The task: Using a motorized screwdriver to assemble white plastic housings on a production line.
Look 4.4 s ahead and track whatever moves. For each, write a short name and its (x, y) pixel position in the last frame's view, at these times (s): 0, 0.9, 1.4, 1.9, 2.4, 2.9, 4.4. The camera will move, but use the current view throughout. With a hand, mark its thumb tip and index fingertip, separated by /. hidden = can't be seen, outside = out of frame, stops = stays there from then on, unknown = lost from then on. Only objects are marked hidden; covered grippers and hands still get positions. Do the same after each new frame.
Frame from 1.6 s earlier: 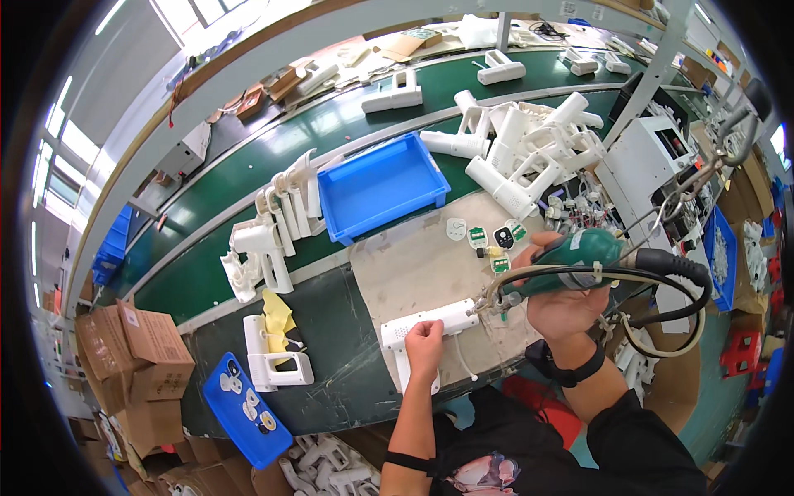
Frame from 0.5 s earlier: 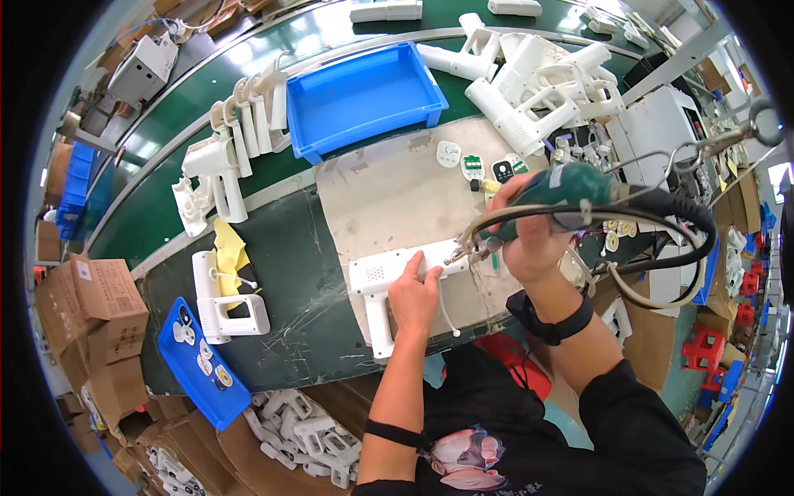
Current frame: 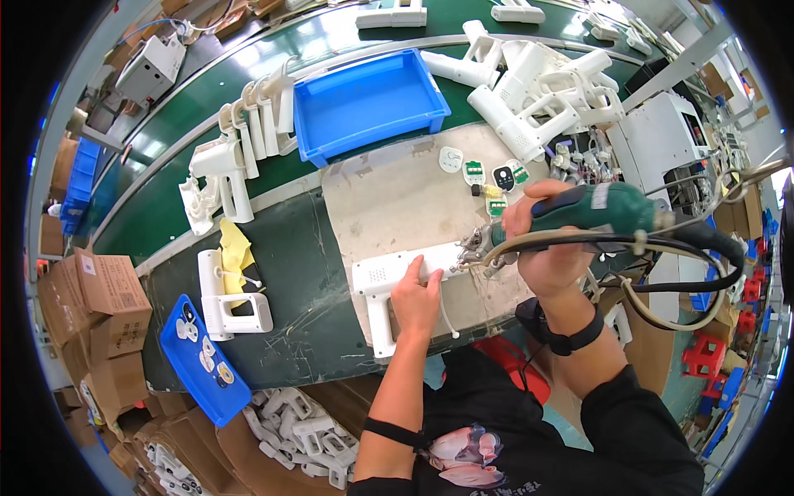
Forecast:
green motorized screwdriver: (589, 213) (580, 284) (567, 292) (610, 321) (564, 318) (501, 235) (497, 252)
white plastic spray gun housing: (402, 273) (405, 275) (406, 274) (423, 266) (419, 269) (410, 276) (414, 275)
left hand: (438, 273)/(420, 256) (385, 299)/(375, 318) (383, 303)/(370, 321) (440, 299)/(428, 286) (425, 292)/(424, 281) (396, 296)/(398, 308) (412, 304)/(400, 322)
right hand: (553, 241)/(526, 190) (579, 322)/(539, 251) (535, 332)/(522, 271) (641, 393)/(582, 276) (597, 377)/(511, 279) (481, 276)/(451, 210) (491, 290)/(459, 224)

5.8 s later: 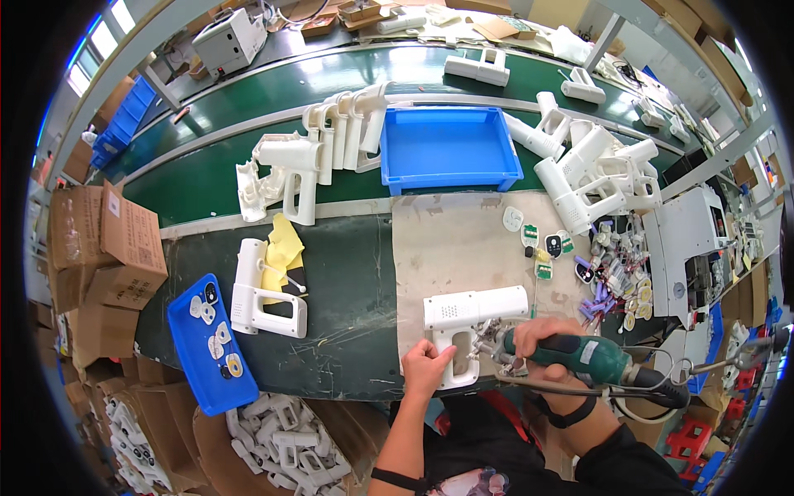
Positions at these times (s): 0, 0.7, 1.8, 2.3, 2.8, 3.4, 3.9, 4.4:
green motorized screwdriver: (574, 352) (580, 358) (602, 373) (534, 301) (505, 303) (497, 301) (520, 311) (547, 321)
white plastic spray gun housing: (470, 314) (470, 315) (472, 314) (460, 323) (458, 326) (459, 324) (464, 322) (465, 322)
left hand: (452, 348)/(434, 362) (453, 349)/(434, 362) (465, 340)/(461, 332) (437, 337)/(437, 350) (456, 345)/(440, 359) (455, 344)/(441, 358) (461, 340)/(446, 356) (450, 327)/(416, 303)
right hand: (549, 385)/(541, 331) (544, 381)/(545, 333) (592, 411)/(564, 342) (511, 329)/(491, 276) (469, 331)/(468, 287) (456, 321)/(460, 285) (502, 332)/(487, 287) (534, 353)/(509, 291)

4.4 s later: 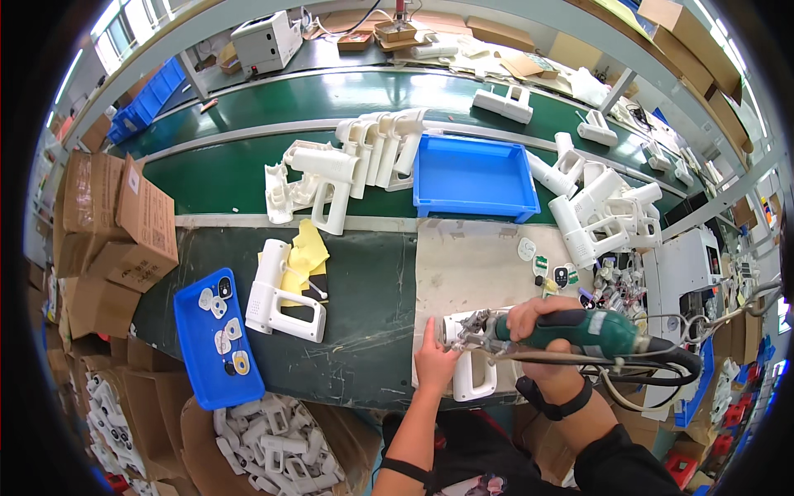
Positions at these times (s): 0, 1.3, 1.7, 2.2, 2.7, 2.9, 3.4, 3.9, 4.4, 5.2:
green motorized screwdriver: (571, 330) (534, 313) (554, 319) (545, 316) (537, 317) (538, 318) (575, 356) (553, 355) (535, 354) (556, 356)
white plastic spray gun housing: (478, 341) (479, 335) (486, 330) stops
left hand: (463, 345)/(432, 320) (466, 352)/(443, 318) (460, 358)/(443, 321) (462, 356)/(444, 321) (463, 356)/(444, 320) (463, 357)/(444, 320) (463, 353)/(457, 337) (460, 360)/(451, 369) (462, 367)/(449, 371) (466, 363)/(452, 367)
right hand: (562, 354)/(539, 306) (495, 334)/(498, 306) (536, 365)/(527, 302) (533, 351)/(521, 300) (525, 355)/(514, 305) (518, 352)/(509, 305) (577, 397)/(552, 341) (544, 382)/(526, 336) (491, 373)/(495, 344) (543, 384)/(529, 337)

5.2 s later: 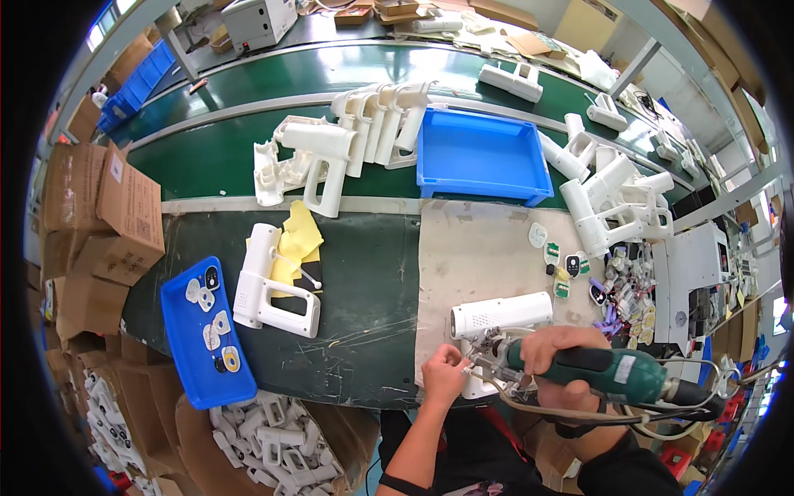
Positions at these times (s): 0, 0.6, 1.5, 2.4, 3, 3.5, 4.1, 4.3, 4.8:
green motorized screwdriver: (588, 367) (597, 364) (640, 387) (625, 401) (617, 412) (651, 413) (611, 429) (596, 424) (577, 452)
white plastic spray gun housing: (495, 321) (494, 322) (493, 307) stops
left hand: (472, 357)/(457, 361) (465, 363)/(461, 368) (490, 354)/(485, 343) (482, 360)/(461, 374) (482, 359)/(462, 374) (491, 376)/(476, 371) (468, 374)/(461, 382) (480, 370)/(463, 380) (480, 369)/(464, 378)
right hand: (574, 400)/(556, 343) (589, 394)/(571, 345) (646, 418)/(626, 359) (586, 426)/(597, 383) (584, 436)/(591, 397) (624, 446)/(629, 391) (561, 461)/(571, 414) (553, 451)/(562, 408) (532, 475)/(538, 434)

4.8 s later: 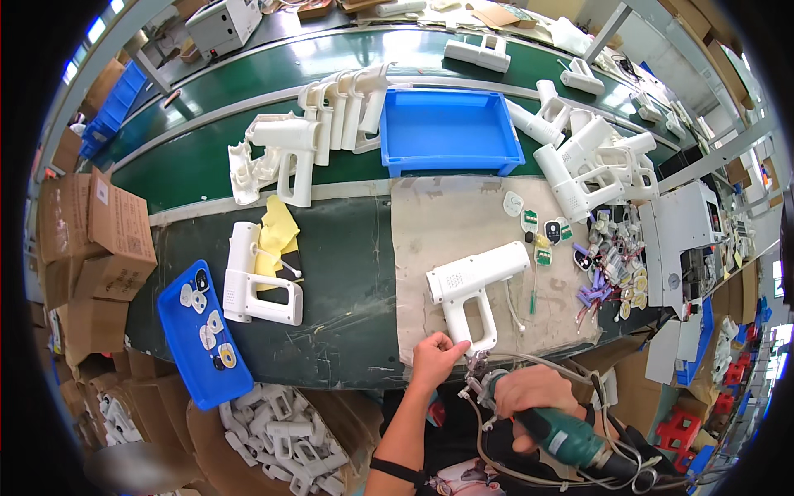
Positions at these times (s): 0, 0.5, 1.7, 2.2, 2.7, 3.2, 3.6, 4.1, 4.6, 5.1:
green motorized screwdriver: (552, 428) (659, 421) (703, 379) (679, 355) (699, 262) (681, 284) stops
white plastic spray gun housing: (475, 281) (471, 279) (467, 251) (475, 254) (457, 279) (527, 300) (524, 311) (524, 311) (469, 283) (373, 285)
left hand: (466, 343)/(451, 354) (470, 362)/(469, 345) (468, 314)/(472, 300) (471, 322)/(469, 311) (458, 311)/(469, 309) (615, 371)/(617, 359) (535, 398)/(549, 362) (380, 326)/(370, 315) (450, 316)/(412, 302) (383, 319)/(350, 314)
right hand: (508, 452)/(511, 408) (616, 447)/(605, 381) (658, 403)/(656, 355) (633, 387)/(624, 330) (639, 303)/(655, 274) (582, 337)/(572, 341) (693, 339)/(698, 334) (740, 228)/(737, 229) (729, 371)/(720, 367) (566, 432)/(555, 422)

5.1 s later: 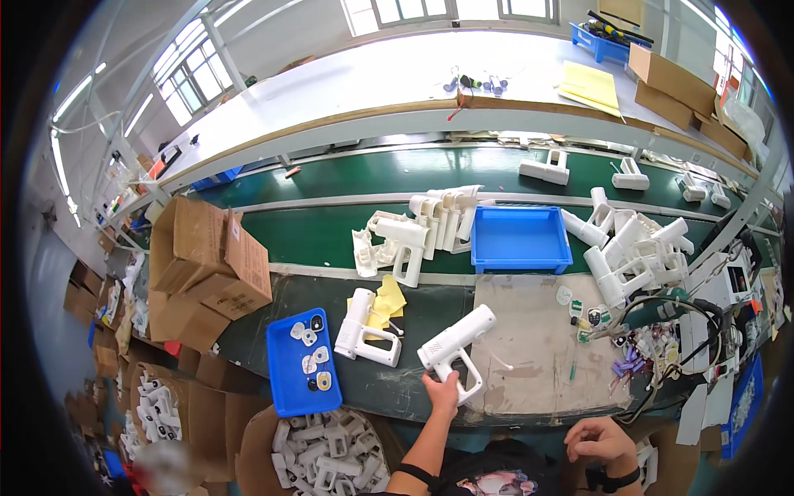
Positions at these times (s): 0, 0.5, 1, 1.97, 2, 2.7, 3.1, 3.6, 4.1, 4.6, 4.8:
white plastic spray gun housing: (455, 345) (436, 332) (470, 335) (506, 349) stops
left hand: (457, 373)/(432, 369) (441, 361)/(415, 359) (466, 363)/(441, 354) (408, 359)/(411, 351) (405, 358)/(409, 350) (397, 416)/(402, 403) (437, 482)/(440, 477) (464, 492)/(468, 477) (467, 490)/(470, 481) (471, 485)/(468, 474) (469, 487)/(467, 475)
right hand: (575, 450)/(568, 442) (553, 456)/(546, 450) (545, 450)/(539, 444) (428, 460)/(420, 441) (422, 464)/(414, 445) (462, 461)/(459, 445) (510, 467)/(507, 461) (487, 484)/(480, 474) (492, 483)/(486, 474) (496, 478)/(498, 473) (497, 478)/(499, 473)

